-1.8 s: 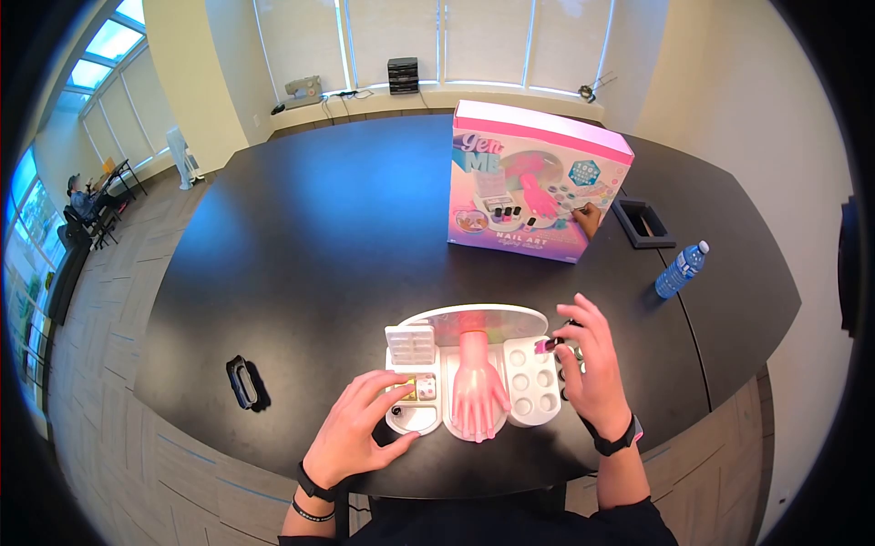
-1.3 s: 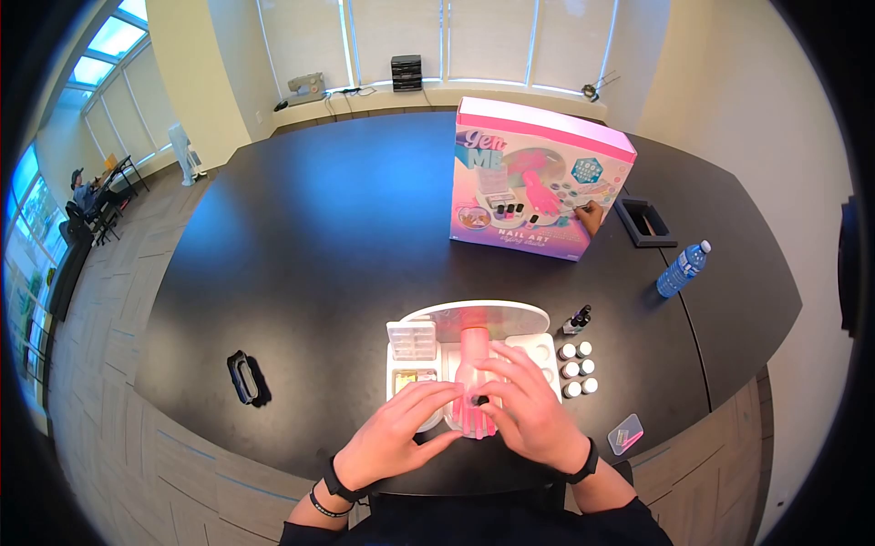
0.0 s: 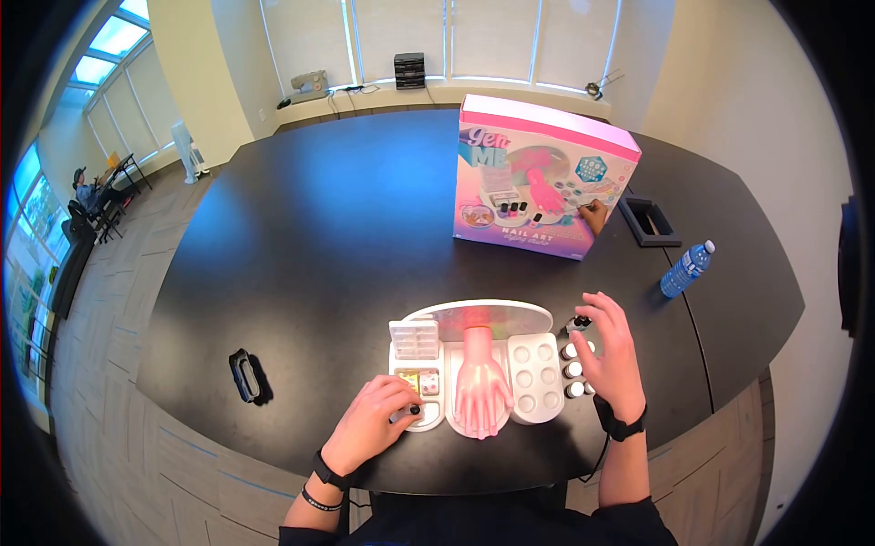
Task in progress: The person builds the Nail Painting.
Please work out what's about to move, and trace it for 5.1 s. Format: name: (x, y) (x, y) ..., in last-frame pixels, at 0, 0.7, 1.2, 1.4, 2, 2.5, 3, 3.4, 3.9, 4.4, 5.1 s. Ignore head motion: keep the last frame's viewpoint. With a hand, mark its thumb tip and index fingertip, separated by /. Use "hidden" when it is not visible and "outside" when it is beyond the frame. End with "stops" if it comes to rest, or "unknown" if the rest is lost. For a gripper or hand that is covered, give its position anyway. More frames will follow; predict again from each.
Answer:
purple nail polish bottle: (581, 321) (583, 318) (582, 319) (583, 318) (588, 317) (526, 375) (468, 412) (459, 414) (430, 407) (423, 406) (421, 406)
left hand: (416, 413)/(417, 401) (416, 411)/(413, 399) (415, 414)/(413, 395) (417, 416)/(414, 391) (421, 407)/(410, 369) (454, 415)/(453, 381) (477, 421)/(477, 391) (462, 421)/(463, 399) (435, 412)/(439, 395) (425, 407)/(427, 397) (424, 411)/(425, 397)
right hand: (574, 334)/(581, 309) (581, 324)/(587, 300) (579, 324)/(585, 307) (581, 323)/(589, 304) (595, 325)/(597, 302) (531, 380)/(534, 359) (480, 418)/(474, 401) (466, 425)/(469, 394) (485, 410)/(488, 398) (514, 399)/(519, 392) (562, 365)/(566, 360)

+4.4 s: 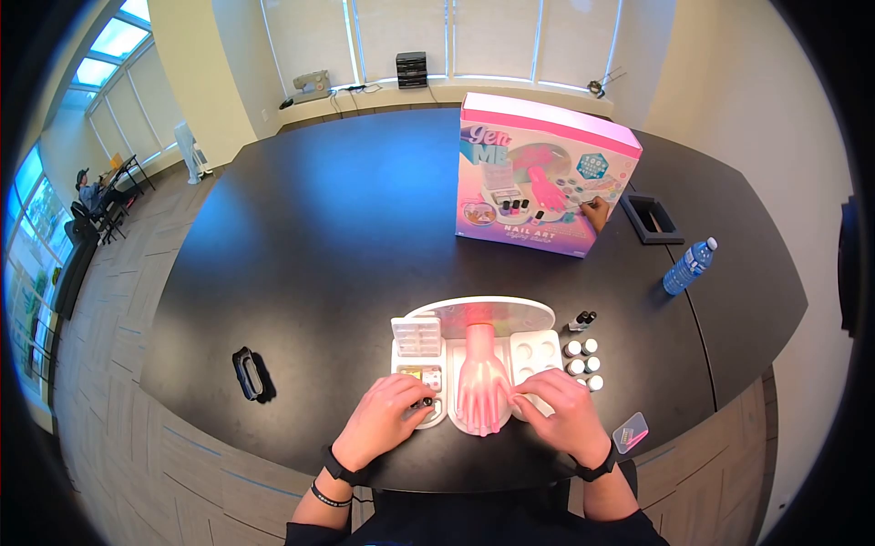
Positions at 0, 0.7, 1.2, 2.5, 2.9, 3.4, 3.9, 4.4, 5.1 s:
pale glitter nail polish bottle: (577, 322) (577, 322) (579, 322) (565, 345) (520, 385) (466, 419) (430, 412) (405, 416) (403, 418)
left hand: (427, 404)/(429, 394) (426, 408)/(427, 394) (427, 413)/(433, 389) (435, 404)/(437, 389) (455, 416)/(456, 399) (462, 430)/(461, 406) (436, 423)/(436, 398) (412, 421)/(411, 405) (408, 423)/(408, 410)
right hand: (516, 395)/(521, 389) (564, 362)/(568, 356) (590, 321)/(591, 308) (570, 350)/(574, 336) (524, 388)/(527, 371) (471, 426)/(469, 404) (489, 416)/(486, 390) (569, 351)/(573, 325) (594, 324)/(595, 306)

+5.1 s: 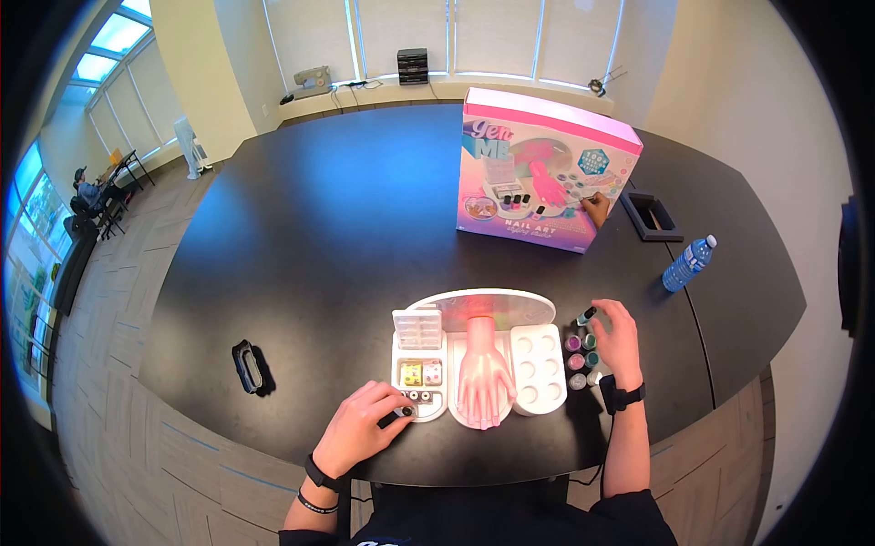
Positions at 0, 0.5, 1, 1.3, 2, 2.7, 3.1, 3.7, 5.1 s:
teal nail polish bottle: (585, 317) (586, 317) (590, 316) (580, 331) (498, 385) (448, 410) (430, 411) (423, 413) (419, 406)
left hand: (409, 417)/(409, 403) (406, 416)/(408, 402) (406, 415)/(408, 401) (406, 414)/(406, 402) (425, 409)/(422, 390) (450, 417)/(454, 391) (436, 416)/(435, 399) (428, 418)/(427, 406) (418, 413)/(418, 400)
right hand: (594, 319)/(595, 301) (592, 315)/(596, 303) (596, 315)/(599, 302) (586, 332)/(590, 317) (507, 388)/(506, 373) (461, 417)/(458, 398) (483, 405)/(483, 387) (540, 374)/(546, 362) (572, 347)/(576, 335)

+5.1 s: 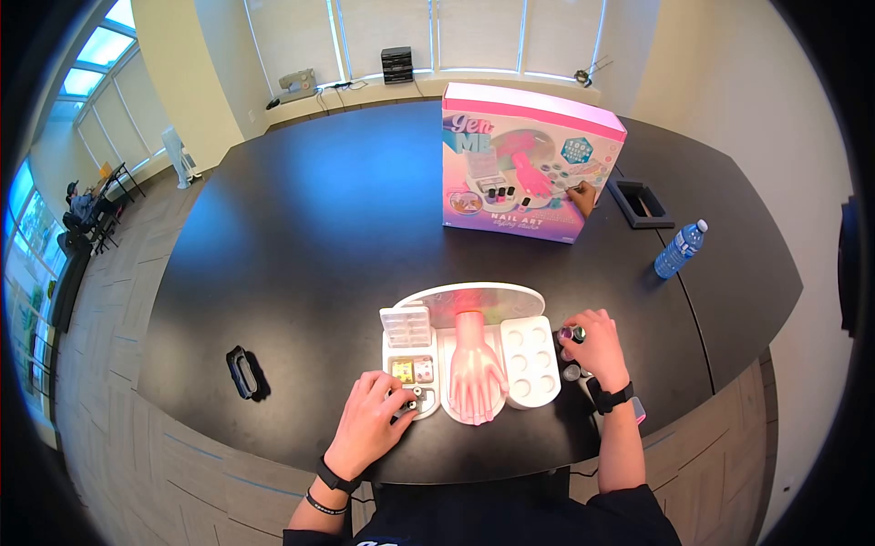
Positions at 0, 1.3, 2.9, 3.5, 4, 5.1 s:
purple glitter jar: (565, 334) (521, 336) stops
green glitter jar: (578, 333) (578, 333) (578, 333) (582, 329) (566, 322) (538, 332)
left hand: (411, 411)/(410, 398) (410, 397)/(402, 388) stops
right hand: (564, 338)/(567, 326) (519, 340)/(524, 333) (584, 329)/(589, 316) (577, 335)/(585, 322) (561, 332)/(570, 317) (539, 342)/(541, 323)

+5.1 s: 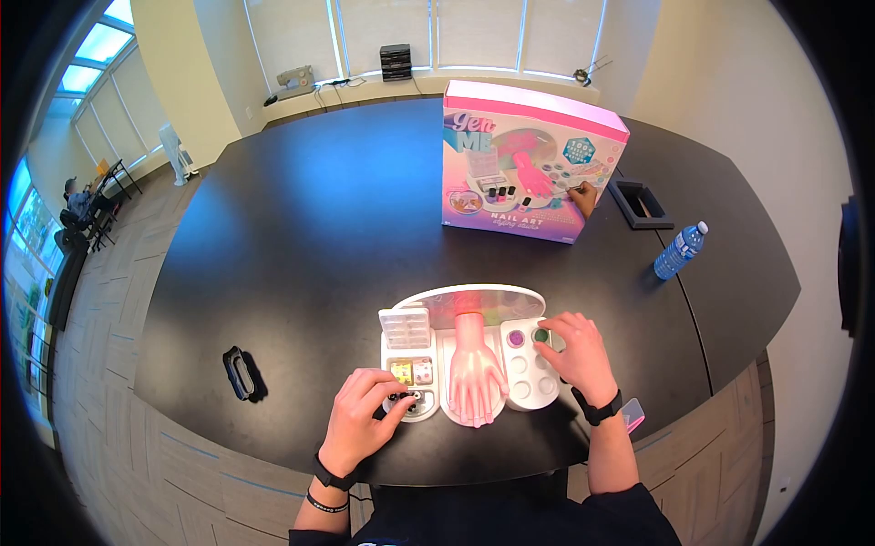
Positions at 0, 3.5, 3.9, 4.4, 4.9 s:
right hand: (539, 343)/(542, 325) (519, 369)/(520, 357) (519, 370)/(520, 357) (526, 364)/(530, 349) (578, 346)/(582, 334)

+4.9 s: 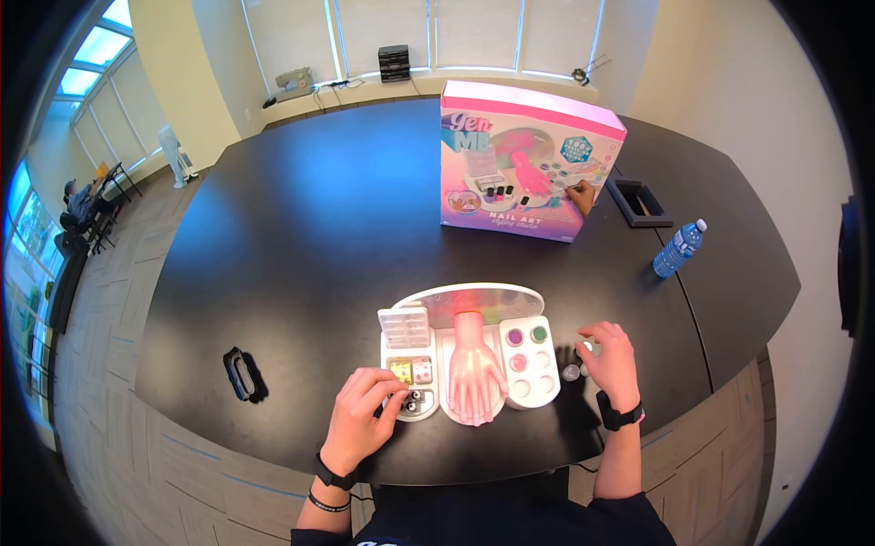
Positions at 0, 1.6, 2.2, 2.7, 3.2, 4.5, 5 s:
teal glitter jar: (585, 348) (547, 357) stops
silver glitter jar: (570, 371) (570, 371) (570, 371) (570, 371) (570, 371) (562, 372) (532, 386)
right hand: (578, 345)/(581, 332) (544, 364)/(549, 349) (540, 366)/(543, 352) (540, 366)/(544, 352) (566, 362)/(568, 346) (561, 381)/(563, 363) (531, 394)/(533, 374)

